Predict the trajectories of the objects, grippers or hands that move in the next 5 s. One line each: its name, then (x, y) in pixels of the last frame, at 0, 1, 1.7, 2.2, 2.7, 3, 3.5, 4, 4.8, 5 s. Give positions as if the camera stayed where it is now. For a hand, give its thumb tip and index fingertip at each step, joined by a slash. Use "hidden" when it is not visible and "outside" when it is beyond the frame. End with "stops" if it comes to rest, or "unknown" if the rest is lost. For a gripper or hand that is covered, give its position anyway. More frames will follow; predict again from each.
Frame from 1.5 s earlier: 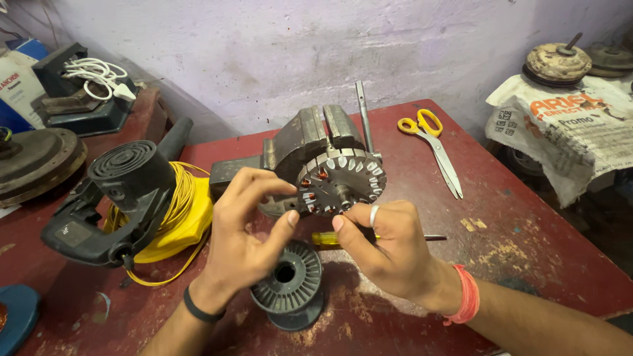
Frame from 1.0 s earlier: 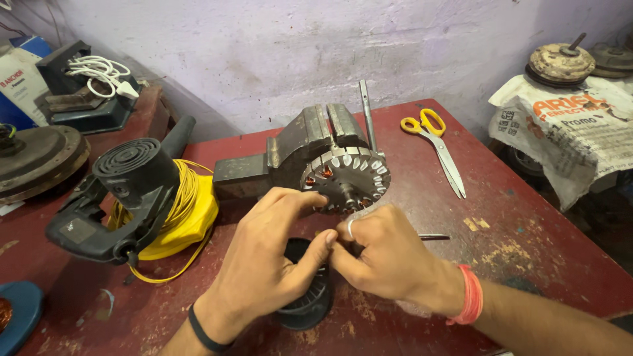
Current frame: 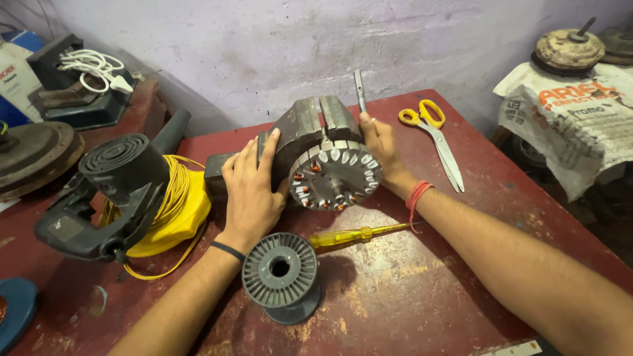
dark grey plastic wire spool: (283, 277) (277, 287) (258, 245) (267, 215) (278, 213) (279, 209) (276, 218) (267, 219) stops
grey metal bench vise: (299, 143) (308, 127) stops
round slotted fan motor stator: (334, 177) (360, 141) stops
left hand: (290, 181)/(274, 131) (292, 251)/(251, 217) (281, 228)/(247, 206) (269, 234)/(233, 202) (284, 228)/(242, 197) (288, 229)/(267, 174) (263, 240)/(287, 170) (352, 166)/(354, 110) (341, 144)/(348, 128) (348, 144)/(350, 130)
right hand: (364, 115)/(362, 140) (373, 76)/(374, 63) (370, 168)/(346, 162) (361, 157)/(345, 150) (362, 155)/(350, 151) (364, 152)/(348, 149) (380, 165)/(363, 155) (388, 158)/(368, 150) (359, 97)/(352, 90) (360, 98)/(355, 92)

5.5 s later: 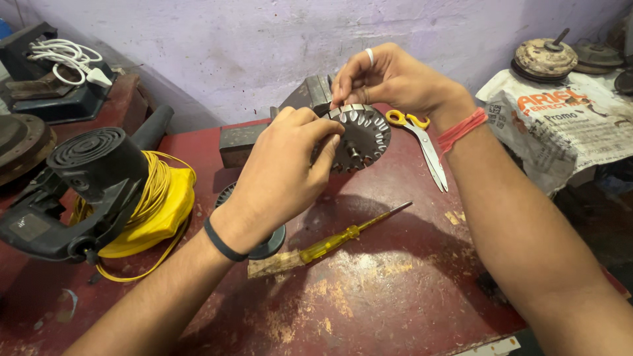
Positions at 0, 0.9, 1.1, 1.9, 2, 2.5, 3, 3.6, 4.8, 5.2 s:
left hand: (335, 145)/(339, 133) (336, 132)/(324, 115) (337, 132)/(321, 120) (338, 132)/(326, 136) (340, 135)/(330, 137) (349, 157)/(322, 162) (356, 162)/(343, 167) (346, 154)/(316, 172) (346, 145)/(335, 164) (349, 149)/(339, 163)
right hand: (350, 104)/(344, 97) (333, 94)/(329, 83) (327, 97)/(327, 81) (341, 99)/(332, 94) (340, 96)/(332, 91) (344, 100)/(337, 99) (358, 98)/(346, 102) (337, 101)/(328, 104) (348, 96)/(341, 100) (350, 95)/(343, 100)

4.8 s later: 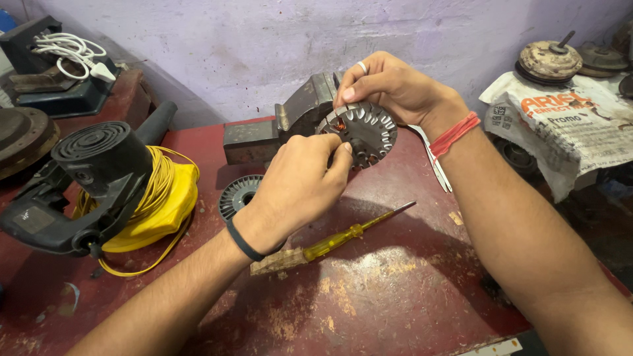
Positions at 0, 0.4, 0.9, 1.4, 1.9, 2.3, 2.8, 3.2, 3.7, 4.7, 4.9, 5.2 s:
thin copper wire strand: hidden hidden hidden hidden (336, 154) (343, 156) (348, 165) (338, 172) (348, 175) (347, 216) stops
left hand: (348, 144)/(337, 164) (351, 149)/(341, 163) (354, 188)/(341, 193) (339, 217)/(331, 219) (317, 132)/(312, 106) (332, 132)/(330, 119) (334, 128)/(338, 119) (270, 203)/(219, 184) (237, 218)/(256, 177) (235, 207)/(222, 178) (226, 199)/(257, 163) (232, 202)/(264, 168)
right hand: (351, 95)/(344, 99) (352, 94)/(346, 100) (352, 62)/(349, 68) (354, 182)/(343, 166) (330, 190)/(330, 178) (336, 186)/(337, 176) (342, 209)/(347, 210) (333, 210)/(339, 208) (342, 211)/(348, 210) (363, 219)/(372, 225) (366, 219)/(376, 225) (370, 219)/(380, 222)

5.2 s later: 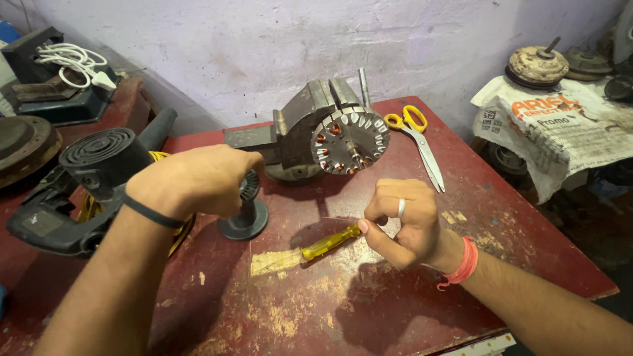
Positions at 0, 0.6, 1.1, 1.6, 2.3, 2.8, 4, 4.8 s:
dark grey plastic wire spool: (241, 203) (246, 217) stops
left hand: (231, 207)/(262, 173) (331, 146)/(342, 122) (323, 181)/(333, 184) (345, 186)/(347, 180) (356, 203)/(358, 196) (338, 113)/(344, 110) (338, 80)/(341, 111) (341, 85)/(352, 130)
right hand: (368, 222)/(377, 225) (368, 217)/(375, 221) (382, 158)/(383, 146) (341, 136)/(342, 130) (336, 163)/(343, 142) (339, 149)/(346, 142) (312, 168)/(309, 145) (331, 162)/(338, 162)

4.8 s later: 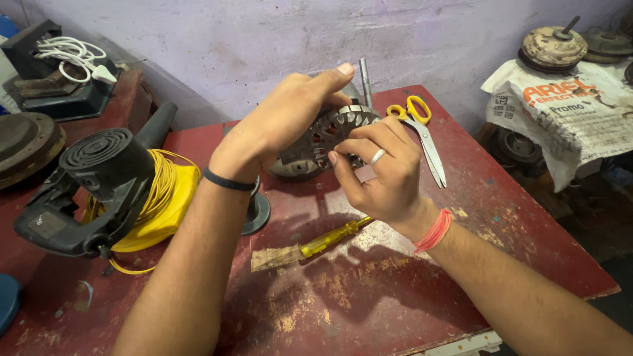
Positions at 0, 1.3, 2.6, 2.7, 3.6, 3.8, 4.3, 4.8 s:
dark grey plastic wire spool: (251, 208) (251, 208) (242, 202) (242, 204) (223, 206) (224, 207) (227, 216) (229, 279)
left hand: (345, 72)/(356, 118) (340, 123)/(333, 115) (251, 214)/(241, 176) (257, 209)/(236, 173) (236, 204)/(232, 155) (239, 193)/(215, 159) (246, 194)/(232, 175) (250, 269)/(240, 253)
right hand: (335, 150)/(342, 151) (338, 209)/(354, 206) (360, 224)/(375, 211) (363, 225)/(382, 212) (400, 196)/(423, 181) (402, 189)/(422, 178) (387, 214)/(409, 202) (371, 327)/(386, 315)

